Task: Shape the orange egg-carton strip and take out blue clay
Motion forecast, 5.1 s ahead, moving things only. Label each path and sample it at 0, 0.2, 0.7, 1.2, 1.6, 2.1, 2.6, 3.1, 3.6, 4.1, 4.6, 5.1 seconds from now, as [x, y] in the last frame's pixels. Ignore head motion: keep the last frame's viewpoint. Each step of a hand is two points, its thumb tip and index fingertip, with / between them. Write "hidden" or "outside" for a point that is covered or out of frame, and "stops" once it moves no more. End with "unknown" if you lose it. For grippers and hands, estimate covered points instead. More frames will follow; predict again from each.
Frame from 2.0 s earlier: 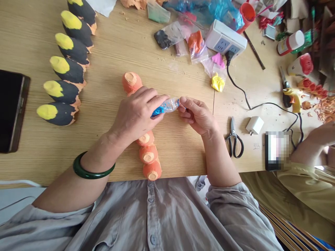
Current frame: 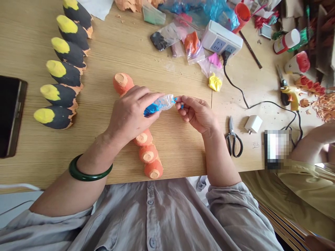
small piece of blue clay: [179, 103] [178, 100] [186, 101] [182, 98] [180, 99] [177, 100] [173, 105] [167, 107] [170, 107] [172, 105] stops
right hand: [174, 92]/[177, 101] [174, 99]/[177, 94] [180, 81]/[186, 102] [174, 92]/[178, 95] [177, 91]/[182, 95] [178, 97]/[177, 97] [173, 99]/[171, 104] [161, 109]/[168, 109] [170, 103]/[171, 103] [171, 101]/[173, 97] [169, 100]/[171, 106] [173, 102]/[175, 107]

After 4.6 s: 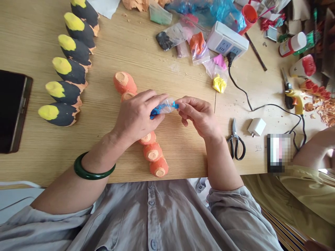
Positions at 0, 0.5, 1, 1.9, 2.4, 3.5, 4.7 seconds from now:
small clear bag of blue clay: [163, 108] [164, 108] [164, 108] [162, 105] [167, 110] [174, 95] [173, 101]
small piece of blue clay: [176, 106] [177, 105] [180, 103] [189, 100] [193, 109] [186, 114] [183, 118]
left hand: [159, 108]/[170, 97] [159, 109]/[170, 98] [158, 109]/[170, 99] [160, 107]/[170, 96] [168, 111]/[177, 97] [177, 107]/[172, 100] [170, 107]/[172, 91]
right hand: [174, 101]/[176, 106] [178, 102]/[179, 107] [181, 94]/[179, 105] [188, 99]/[183, 93] [173, 108]/[176, 104] [171, 102]/[172, 109] [168, 105]/[173, 115]

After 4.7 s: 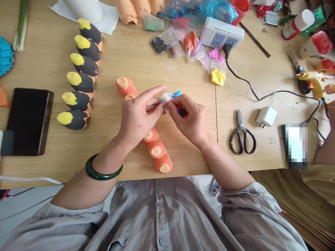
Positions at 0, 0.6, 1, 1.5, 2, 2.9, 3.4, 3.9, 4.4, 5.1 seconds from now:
small clear bag of blue clay: [170, 97] [172, 96] [169, 99] [172, 93] [173, 96] [173, 96] [174, 97] [174, 97] [177, 96] [174, 96]
left hand: [168, 103]/[169, 89] [173, 104]/[167, 80] [168, 99]/[163, 103] [167, 104]/[158, 116] [167, 108]/[157, 117] [167, 104]/[167, 111] [169, 106]/[168, 109] [165, 104]/[168, 107] [169, 99]/[169, 100] [168, 102]/[169, 92]
right hand: [166, 101]/[171, 110] [168, 101]/[173, 111] [166, 102]/[172, 113] [165, 103]/[171, 108] [165, 101]/[172, 111] [167, 103]/[173, 111] [168, 103]/[175, 109] [169, 102]/[177, 109] [172, 98]/[181, 107] [168, 102]/[175, 109]

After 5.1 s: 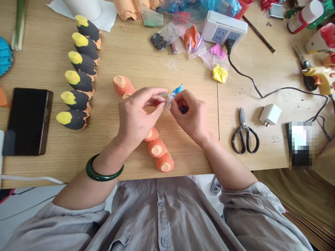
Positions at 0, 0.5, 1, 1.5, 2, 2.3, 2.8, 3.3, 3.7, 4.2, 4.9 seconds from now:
small piece of blue clay: [184, 109] [186, 107] [175, 91] [181, 91] [165, 82] [167, 84] [170, 88] [160, 84] [164, 87] [172, 91] [178, 93]
left hand: [168, 100]/[169, 90] [164, 99]/[163, 88] [147, 70]/[165, 85] [152, 75]/[172, 84] [150, 79]/[171, 80] [150, 79]/[175, 82] [158, 83]/[176, 89] [156, 89]/[166, 84] [158, 93]/[169, 87] [166, 91]/[178, 92] [167, 91]/[180, 94]
right hand: [168, 100]/[176, 107] [172, 97]/[180, 105] [174, 95]/[178, 97] [184, 94]/[177, 69] [169, 106]/[160, 78] [159, 110]/[156, 74] [172, 107]/[168, 68] [179, 108]/[182, 108] [185, 88]/[186, 95] [175, 100]/[163, 82] [174, 96]/[169, 88]

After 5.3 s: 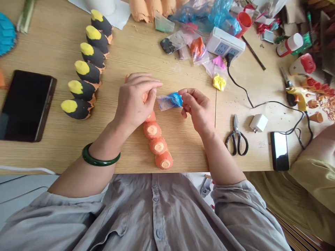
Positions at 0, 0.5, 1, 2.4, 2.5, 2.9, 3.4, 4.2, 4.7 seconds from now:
small clear bag of blue clay: [171, 101] [171, 98] [173, 100] [170, 109] [170, 109] [168, 111] [171, 109] [170, 107] [168, 111]
left hand: [161, 86]/[166, 86] [166, 92]/[171, 91] [173, 91]/[174, 89] [171, 87]/[162, 96] [170, 85]/[162, 93] [169, 98]/[172, 101] [164, 80]/[162, 91] [172, 87]/[170, 97] [170, 96]/[170, 103]
right hand: [178, 90]/[177, 94] [172, 100]/[168, 101] [173, 94]/[176, 101] [171, 96]/[176, 107] [171, 95]/[176, 107] [165, 100]/[173, 108] [168, 96]/[176, 106] [169, 95]/[177, 106] [164, 100]/[173, 108]

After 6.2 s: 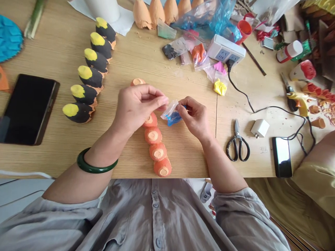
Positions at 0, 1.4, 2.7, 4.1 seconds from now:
small clear bag of blue clay: [172, 114] [176, 127] stops
left hand: [170, 97]/[165, 99] [172, 92]/[172, 103] [176, 97]/[172, 104] [161, 83]/[162, 84]
right hand: [171, 103]/[176, 110] [178, 106]/[173, 105] [174, 108]/[169, 96] [174, 107]/[169, 107]

